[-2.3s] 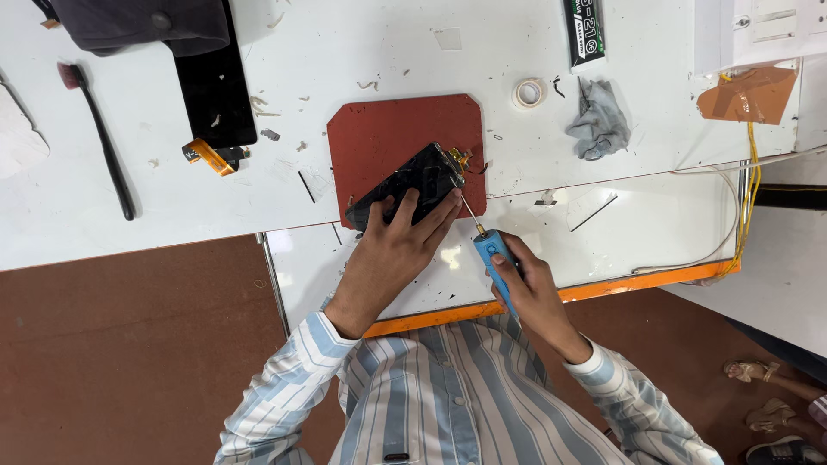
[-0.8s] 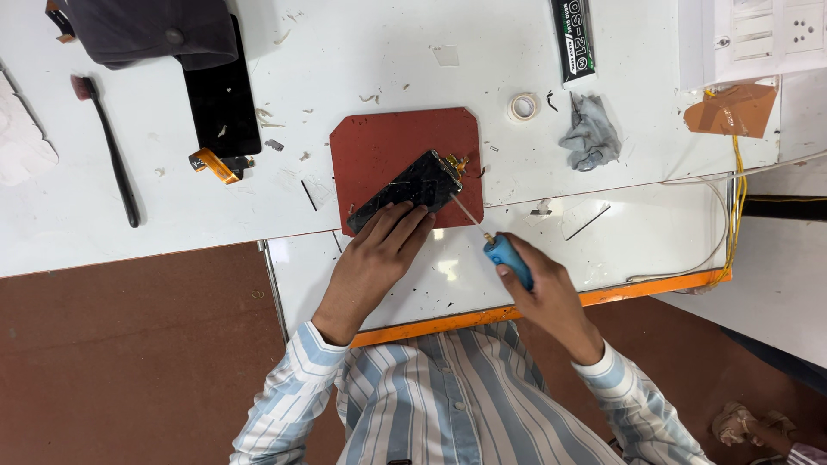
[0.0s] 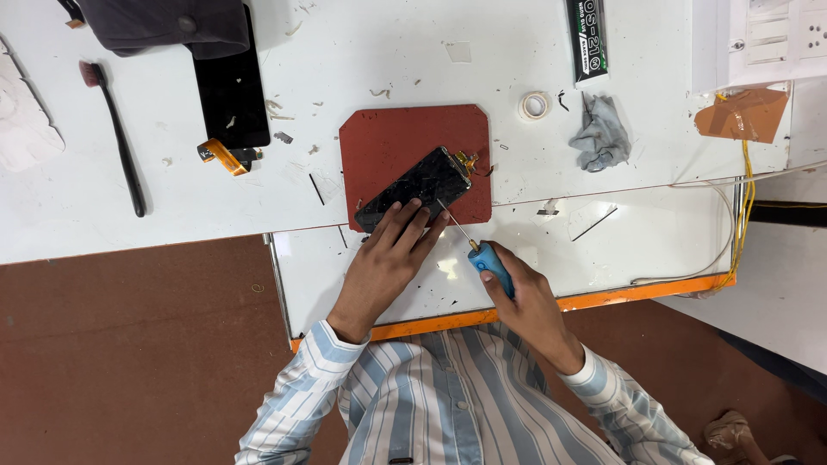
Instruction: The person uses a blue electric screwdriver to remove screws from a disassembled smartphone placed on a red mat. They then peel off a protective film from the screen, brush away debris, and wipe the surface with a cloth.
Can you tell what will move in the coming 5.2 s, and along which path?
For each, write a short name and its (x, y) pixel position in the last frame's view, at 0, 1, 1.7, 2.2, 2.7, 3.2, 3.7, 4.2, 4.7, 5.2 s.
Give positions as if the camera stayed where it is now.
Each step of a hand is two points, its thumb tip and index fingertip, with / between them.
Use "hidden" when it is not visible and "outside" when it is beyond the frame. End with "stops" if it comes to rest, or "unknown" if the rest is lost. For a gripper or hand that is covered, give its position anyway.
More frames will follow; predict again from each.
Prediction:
left hand: (418, 249)/(445, 214) (420, 251)/(445, 220) (420, 252)/(448, 221) (418, 253)/(446, 222) (419, 254)/(446, 221) (425, 243)/(453, 207) (430, 245)/(460, 202) stops

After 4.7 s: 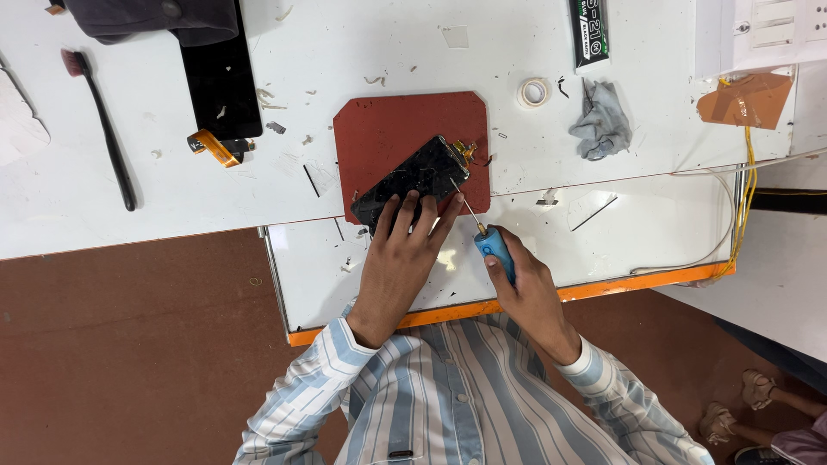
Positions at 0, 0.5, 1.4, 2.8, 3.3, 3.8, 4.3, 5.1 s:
blue electric screwdriver: (496, 253) (498, 252) (583, 197) (688, 85) stops
stained grey cloth: (601, 121) (601, 121) (601, 121) (557, 150) (439, 161) (486, 111) (469, 124) (515, 37)
left hand: (429, 236)/(457, 194) (430, 234)/(458, 190) (439, 223)/(452, 180) (415, 222)/(394, 189) (405, 234)/(356, 175) (407, 234)/(360, 166) (397, 219)/(363, 165) (227, 195)/(225, 155)
right hand: (489, 256)/(494, 230) (491, 253)/(495, 230) (576, 201)/(603, 168) (572, 147)/(571, 132) (465, 175)/(446, 151) (498, 141)/(476, 124) (501, 132)/(477, 115) (544, 60)/(544, 6)

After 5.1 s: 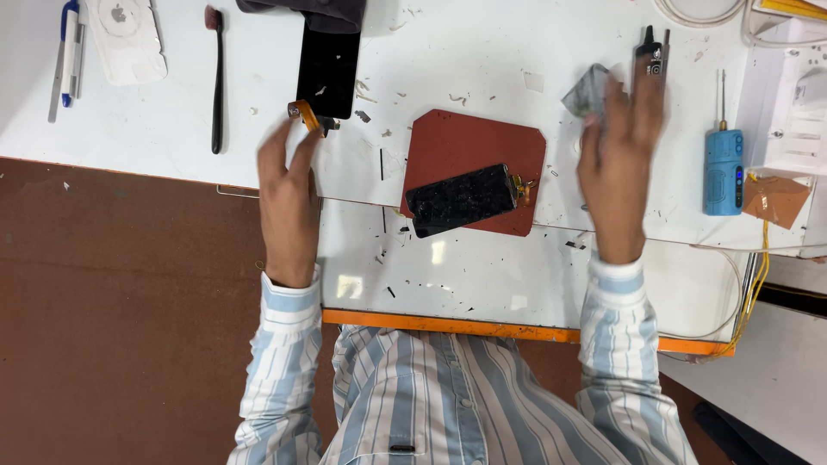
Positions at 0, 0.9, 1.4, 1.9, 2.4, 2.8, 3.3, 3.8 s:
black phone screen with flex cable: (460, 200) (484, 169) (488, 172) (479, 183) (479, 185) (489, 176) (473, 111) (463, 104)
small clear plastic piece: (532, 81) (532, 81) (532, 81) (532, 81) (532, 81) (532, 80) (525, 96) (613, 196)
left hand: (296, 164)/(309, 127) (307, 151)/(311, 137) (281, 136)/(264, 105) (444, 190)/(433, 152) (468, 212)/(445, 140) (484, 172)/(467, 124) (477, 91)/(486, 82) (464, 84)/(474, 65)
right hand: (601, 121)/(614, 76) (486, 208)/(512, 157) (505, 181)/(509, 154) (592, 165)/(591, 149) (597, 156)/(599, 144) (516, 83)/(532, 62) (530, 91)/(535, 68) (617, 206)/(618, 199)

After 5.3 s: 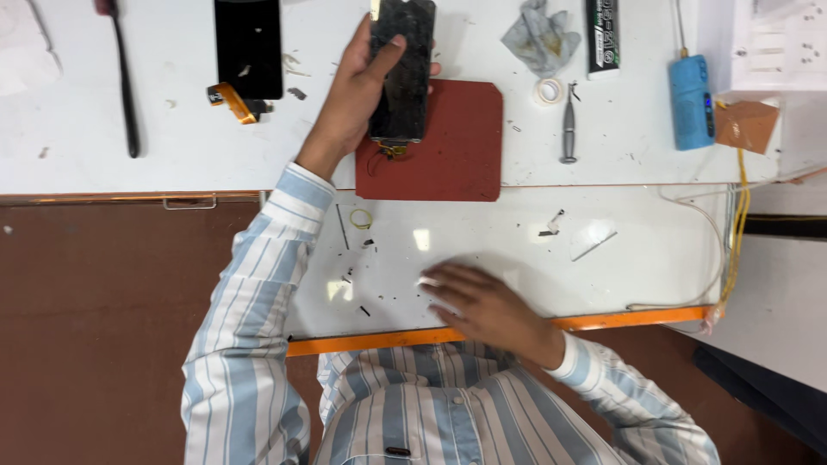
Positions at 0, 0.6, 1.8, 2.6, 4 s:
black phone screen with flex cable: (401, 68) (394, 66) (428, 133) (425, 56) (422, 56)
small clear plastic piece: hidden hidden hidden (499, 160) (497, 177)
left hand: (411, 21)/outside (401, 24)/outside (387, 84)/(439, 55) (341, 10)/outside (341, 17)/outside
right hand: (433, 312)/(425, 287) (548, 277)/(543, 257) (589, 305)/(594, 296) (517, 156)/(516, 136) (514, 185)/(517, 158)

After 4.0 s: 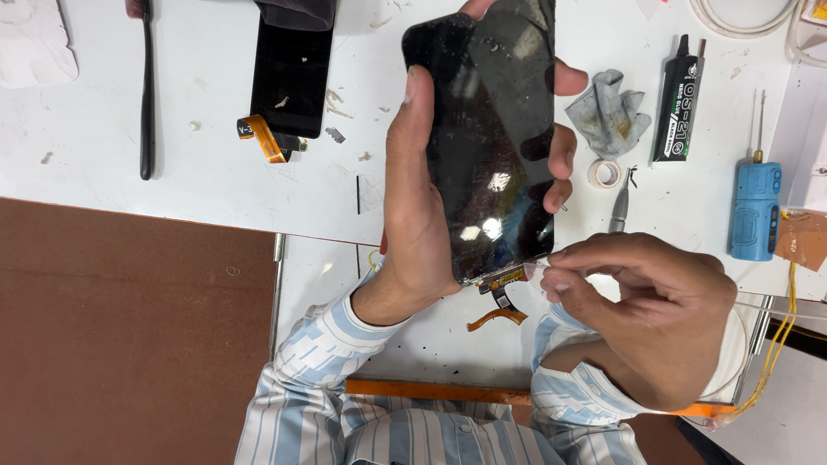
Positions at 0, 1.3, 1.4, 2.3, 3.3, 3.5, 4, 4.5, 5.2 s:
small clear plastic piece: (538, 267) (525, 266) (523, 266) (518, 274) (506, 274) (498, 275) (491, 275) (486, 280) (491, 274)
left hand: (406, 88)/(501, 38) (405, 78)/(542, 106) (399, 97)/(525, 100) (405, 99)/(528, 100) (409, 93)/(533, 107) (406, 92)/(515, 94) (399, 93)/(511, 92) (403, 88)/(531, 108) (399, 98)/(512, 85)
right hand: (554, 278)/(563, 251) (543, 275)/(546, 251) (541, 273)/(543, 251) (537, 280)/(538, 262) (532, 281)/(532, 259) (524, 282)/(521, 261) (512, 286)/(510, 264) (506, 299)/(501, 279) (516, 283)/(516, 253)

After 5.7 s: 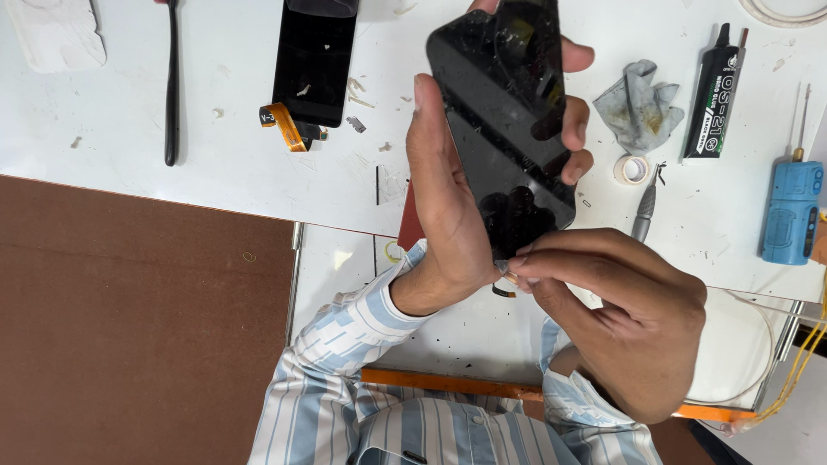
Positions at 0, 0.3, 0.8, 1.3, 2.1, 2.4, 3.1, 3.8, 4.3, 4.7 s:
black phone screen with flex cable: (507, 129) (506, 129) (550, 132) (555, 138) (558, 142) (559, 141) (554, 146) (551, 141) (564, 141) (501, 114)
small clear plastic piece: (501, 267) (502, 274) (524, 250) (517, 265) (518, 259) (518, 264) (516, 259) (522, 266) (638, 240) (652, 141)
left hand: (411, 84)/(517, 49) (416, 84)/(502, 30) (474, 84)/(560, 39) (494, 88)/(566, 55) (506, 91)/(583, 50) (508, 86)/(579, 55) (506, 82)/(581, 50) (497, 76)/(575, 44) (486, 63)/(592, 37) (447, 52)/(517, 9)
right hand: (523, 275)/(526, 253) (529, 279)/(526, 258) (555, 256)/(552, 240) (539, 263)/(534, 251) (552, 254)/(541, 248) (545, 257)/(536, 249) (551, 257)/(539, 248) (554, 269)/(534, 257) (654, 233)/(662, 212) (674, 138)/(677, 115)

